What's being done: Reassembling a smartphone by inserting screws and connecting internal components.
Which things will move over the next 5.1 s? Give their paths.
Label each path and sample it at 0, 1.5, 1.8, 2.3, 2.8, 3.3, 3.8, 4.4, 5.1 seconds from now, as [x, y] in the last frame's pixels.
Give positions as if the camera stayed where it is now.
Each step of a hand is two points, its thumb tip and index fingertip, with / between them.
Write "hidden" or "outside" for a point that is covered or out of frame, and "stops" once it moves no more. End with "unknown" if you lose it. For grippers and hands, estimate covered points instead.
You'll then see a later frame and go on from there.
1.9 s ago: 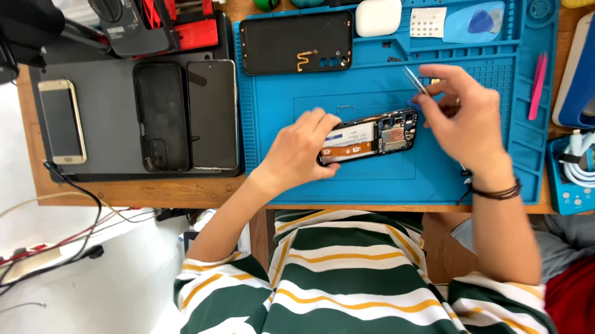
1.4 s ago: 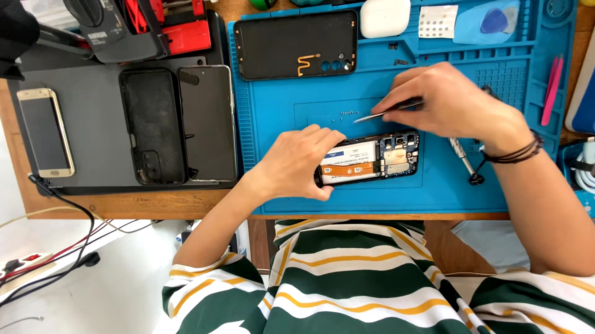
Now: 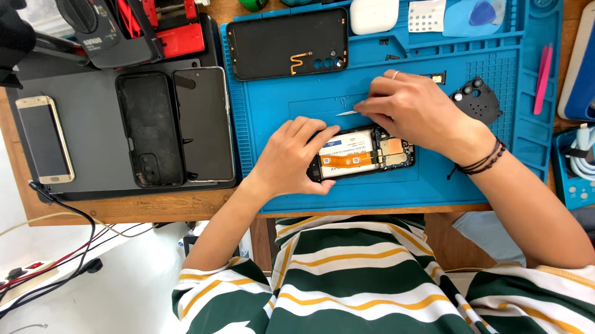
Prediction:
metal tweezers: [370, 108] [386, 95] [381, 100] [378, 102] [379, 102] [383, 101] [386, 99] [398, 86] [382, 86]
left hand: [330, 181]/[337, 129] [241, 138]/[252, 152] [242, 134]/[257, 150] [252, 135]/[254, 151] [245, 131]/[255, 143] [252, 130]/[257, 140] [244, 135]/[257, 149] [315, 82]/[317, 76] [330, 93]/[324, 100]
right hand: [365, 109]/[367, 113] [378, 98]/[374, 92] [376, 101]/[371, 96] [371, 104]/[366, 101] [371, 105]/[366, 102] [375, 103]/[368, 100] [382, 101]/[373, 91] [392, 87]/[385, 85] [373, 89]/[373, 90]

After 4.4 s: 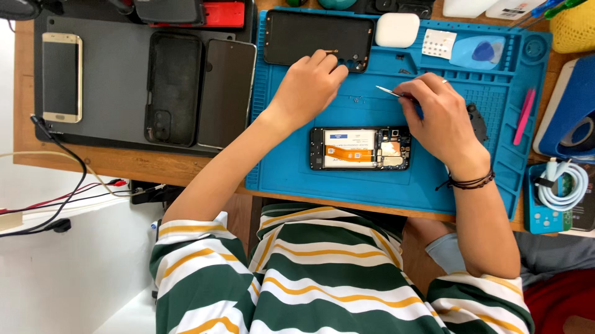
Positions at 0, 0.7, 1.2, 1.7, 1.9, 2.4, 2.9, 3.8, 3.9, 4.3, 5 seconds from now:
metal tweezers: [407, 97] [393, 95] [386, 100] [398, 100] [397, 100] [399, 103] [401, 92] [397, 95] [397, 93] [407, 93] [421, 110]
left hand: [334, 81]/[338, 76] [346, 93]/[340, 98] [344, 79]/[348, 72] [344, 86]/[344, 99] [358, 90]/[351, 99] [353, 91]/[352, 88] [350, 82]/[351, 80] [352, 93]/[343, 93] [351, 84]/[345, 91] [354, 82]/[351, 81] [359, 176]/[367, 124]
right hand: [402, 97]/[396, 94] [386, 95]/[385, 97] [379, 102]/[373, 97] [394, 101]/[385, 96] [389, 102]/[385, 103] [392, 106]/[385, 103] [389, 94]/[383, 87] [385, 98]/[379, 93] [384, 96]/[379, 89] [401, 93]/[396, 86] [419, 110]/[409, 87]

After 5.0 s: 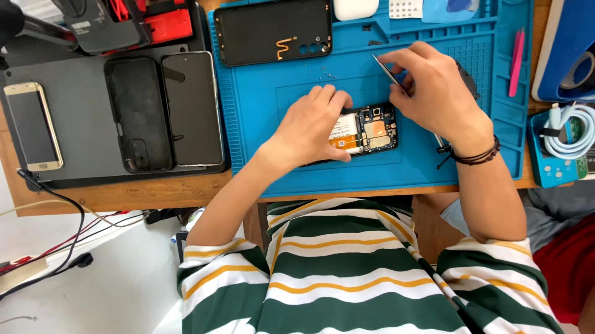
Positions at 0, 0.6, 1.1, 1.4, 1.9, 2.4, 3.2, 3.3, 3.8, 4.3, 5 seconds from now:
opened smartphone with exposed battery: [346, 133] [349, 140] [339, 105] [345, 103] [347, 108] [347, 107] [342, 109] [342, 108] [341, 107] [340, 105] [349, 106]
metal tweezers: [398, 82] [404, 96] [395, 95] stops
silver precision screwdriver: [439, 140] [439, 140] [439, 140] [439, 140] [423, 110] [479, 107] [398, 150] [363, 145] [330, 184] [286, 207] [279, 207]
left hand: [348, 163]/[345, 108] [354, 143]/[353, 128] [328, 99]/[336, 82] [319, 89]/[360, 79] [330, 101]/[355, 83] [327, 103]/[358, 86] [320, 101]/[355, 87] [319, 98]/[356, 87] [314, 95]/[356, 87] [321, 95]/[354, 84] [333, 96]/[352, 88]
right hand: [396, 82]/[380, 60] [391, 87]/[387, 63] [422, 90]/[434, 87] [433, 119]/[451, 122] [446, 119]/[455, 127] [440, 112]/[446, 115] [427, 150]/[437, 146] [410, 155]/[418, 152] [377, 182]/[377, 168] [363, 177]/[363, 179] [368, 184]/[352, 180]

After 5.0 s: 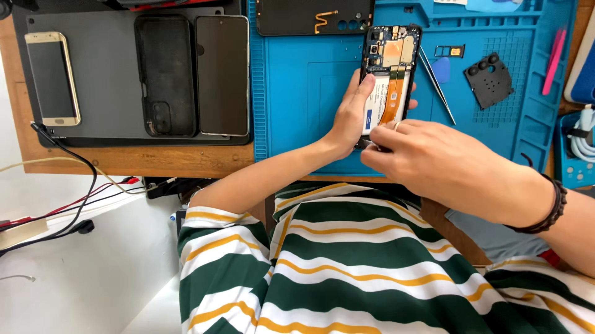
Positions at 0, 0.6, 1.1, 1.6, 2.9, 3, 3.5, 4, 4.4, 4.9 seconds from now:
opened smartphone with exposed battery: [388, 87] [391, 115] [383, 124] stops
silver precision screwdriver: [379, 147] [353, 145] hidden hidden hidden hidden hidden hidden hidden [352, 100]
left hand: [373, 75]/[390, 70] [402, 97]/[403, 99] [408, 98]/[403, 78] [350, 156]/[336, 106] [346, 151]/[344, 97] [346, 152]/[346, 99] [346, 153]/[345, 102] [347, 152]/[337, 99] [348, 154]/[339, 98] [348, 154]/[341, 91]
right hand: [399, 168]/[385, 161] [349, 148]/[379, 152] [354, 123]/[385, 128] [350, 109]/[385, 111] [349, 91]/[384, 101] [358, 93]/[383, 105] [346, 102]/[381, 106] [370, 97]/[369, 105] [364, 88]/[343, 96] [362, 97]/[339, 96]

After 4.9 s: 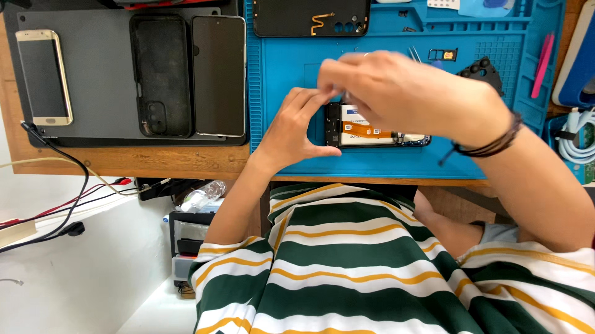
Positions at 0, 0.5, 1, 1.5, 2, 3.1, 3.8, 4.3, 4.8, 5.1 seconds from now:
silver precision screwdriver: [346, 96] [352, 92] [358, 88] [393, 44] [387, 45] hidden hidden hidden hidden hidden
left hand: [342, 155]/[334, 91] [340, 154]/[332, 96] [327, 123]/[334, 96] [339, 57]/[335, 59] [334, 58]/[333, 56] [330, 58]/[331, 60] [330, 63]/[331, 63] [329, 60]/[330, 61] [331, 62]/[331, 63] [333, 64]/[332, 62]
right hand: [355, 97]/[333, 96] [367, 106]/[327, 103] [362, 90]/[324, 81] [388, 47]/[380, 22] [378, 49]/[382, 20] [333, 109]/[365, 110] [346, 90]/[348, 100] [331, 106]/[369, 105] [333, 118]/[321, 91] [332, 93]/[337, 84]

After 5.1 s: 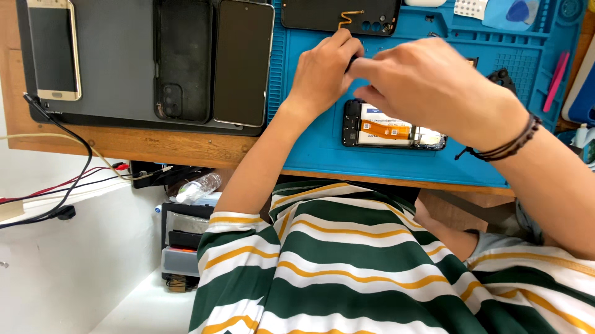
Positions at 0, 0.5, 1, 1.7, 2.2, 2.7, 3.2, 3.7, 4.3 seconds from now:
silver precision screwdriver: hidden [367, 94] [405, 58] [405, 82] [387, 104] hidden hidden hidden hidden
left hand: [358, 61]/[358, 59] [354, 63]/[358, 59] [354, 67]/[365, 55] [363, 48]/[363, 45] [360, 47]/[361, 46] [359, 47]/[360, 49] [357, 50]/[358, 48] stops
right hand: [362, 88]/[367, 81] [376, 94]/[358, 83] [404, 64]/[377, 28] [394, 86]/[380, 57] [380, 109]/[381, 100] [392, 117]/[393, 125] [393, 113]/[384, 121] [365, 117]/[396, 114] [392, 116]/[351, 115]

